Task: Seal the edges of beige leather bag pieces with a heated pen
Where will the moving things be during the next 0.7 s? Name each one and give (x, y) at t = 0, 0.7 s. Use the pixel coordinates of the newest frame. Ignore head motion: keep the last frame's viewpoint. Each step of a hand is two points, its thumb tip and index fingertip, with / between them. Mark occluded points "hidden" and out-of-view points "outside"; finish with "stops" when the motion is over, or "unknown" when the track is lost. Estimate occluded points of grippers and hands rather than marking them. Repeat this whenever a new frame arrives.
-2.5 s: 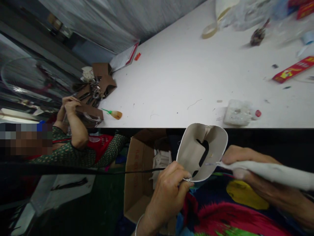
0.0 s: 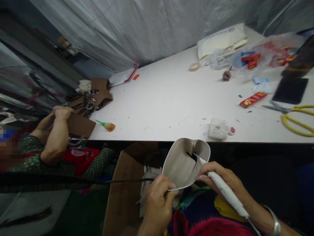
white-wrapped heated pen: (223, 188) (195, 199)
right hand: (201, 178)/(201, 178) (181, 195)/(179, 191)

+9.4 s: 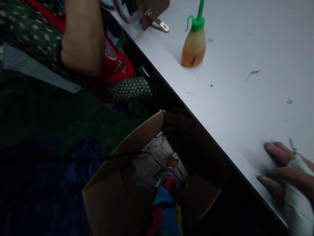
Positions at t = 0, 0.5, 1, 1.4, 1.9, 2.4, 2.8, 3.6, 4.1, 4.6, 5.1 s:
white-wrapped heated pen: hidden (294, 196) (275, 189) hidden hidden hidden hidden hidden hidden hidden hidden

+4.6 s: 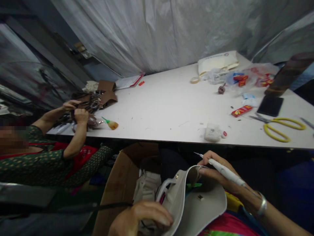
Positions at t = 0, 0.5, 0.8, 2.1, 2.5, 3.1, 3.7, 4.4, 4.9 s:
white-wrapped heated pen: (225, 171) (227, 178) (224, 172) (242, 142) (233, 142) (230, 141) (228, 141) stops
beige leather bag piece: (192, 200) (199, 186) (204, 178) (204, 160) hidden hidden (201, 158) stops
small white tube with red logo: (223, 134) (223, 134) (223, 134) (231, 134) (224, 135) (221, 134) (220, 133) (218, 131) (218, 131)
left hand: outside/(168, 217) (206, 174)/(207, 166) (207, 165)/(208, 164) (202, 149)/(199, 157) unknown
right hand: (200, 169)/(205, 166) (205, 165)/(206, 167) (203, 161)/(206, 162) (230, 134)/(232, 132) (224, 135)/(224, 134) (222, 135)/(221, 134) (222, 135)/(221, 134) (228, 136)/(221, 134) (229, 136)/(221, 134)

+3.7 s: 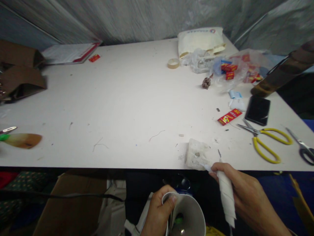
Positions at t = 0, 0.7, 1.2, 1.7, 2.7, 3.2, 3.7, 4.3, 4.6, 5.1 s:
white-wrapped heated pen: (227, 194) (223, 194) (225, 194) (225, 195) (222, 164) (270, 189) (254, 200) (246, 193) (262, 192) (226, 191)
beige leather bag piece: (182, 216) (181, 216) (181, 216) (180, 216) (180, 216) (183, 219) (183, 222) (181, 235) outside outside
small white tube with red logo: (210, 168) (207, 165) (208, 166) (207, 166) (211, 153) (213, 155) stops
left hand: (178, 195)/(175, 203) (178, 195)/(174, 203) (177, 195)/(174, 203) (177, 195)/(174, 203) (179, 195)/(175, 201) (179, 197)/(177, 202) (182, 200)/(181, 203) (186, 206)/(185, 207) (189, 209)/(188, 208) (195, 214)/(194, 214)
right hand: (215, 176)/(212, 173) (224, 179)/(213, 175) (225, 180)/(213, 175) (226, 179)/(213, 176) (210, 153)/(211, 150) (235, 163)/(229, 157) (217, 178)/(217, 175) (209, 175)/(212, 171) (220, 175)/(218, 173) (204, 194)/(204, 201)

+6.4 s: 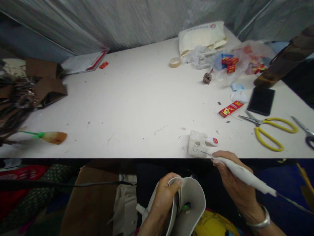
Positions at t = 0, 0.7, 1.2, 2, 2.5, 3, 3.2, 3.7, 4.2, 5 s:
white-wrapped heated pen: (245, 175) (240, 175) (216, 170) (212, 186) (229, 203) (252, 234) outside outside outside (188, 230)
beige leather bag piece: (183, 205) (181, 215) (181, 218) (180, 219) (181, 224) outside outside outside (137, 231) (145, 232)
left hand: (184, 180)/(180, 183) (187, 186)/(183, 185) (187, 189)/(184, 188) (184, 186)/(181, 185) (186, 189)/(183, 189) (173, 195)/(170, 194) (122, 206)/(121, 198) (98, 222)/(102, 216) (96, 224)/(100, 218) outside
right hand: (214, 159)/(213, 158) (210, 160)/(210, 159) (196, 173)/(197, 180) (190, 184)/(192, 188) (202, 189)/(198, 191) (221, 201)/(216, 191) (224, 212)/(226, 200) outside outside (173, 233)/(176, 211)

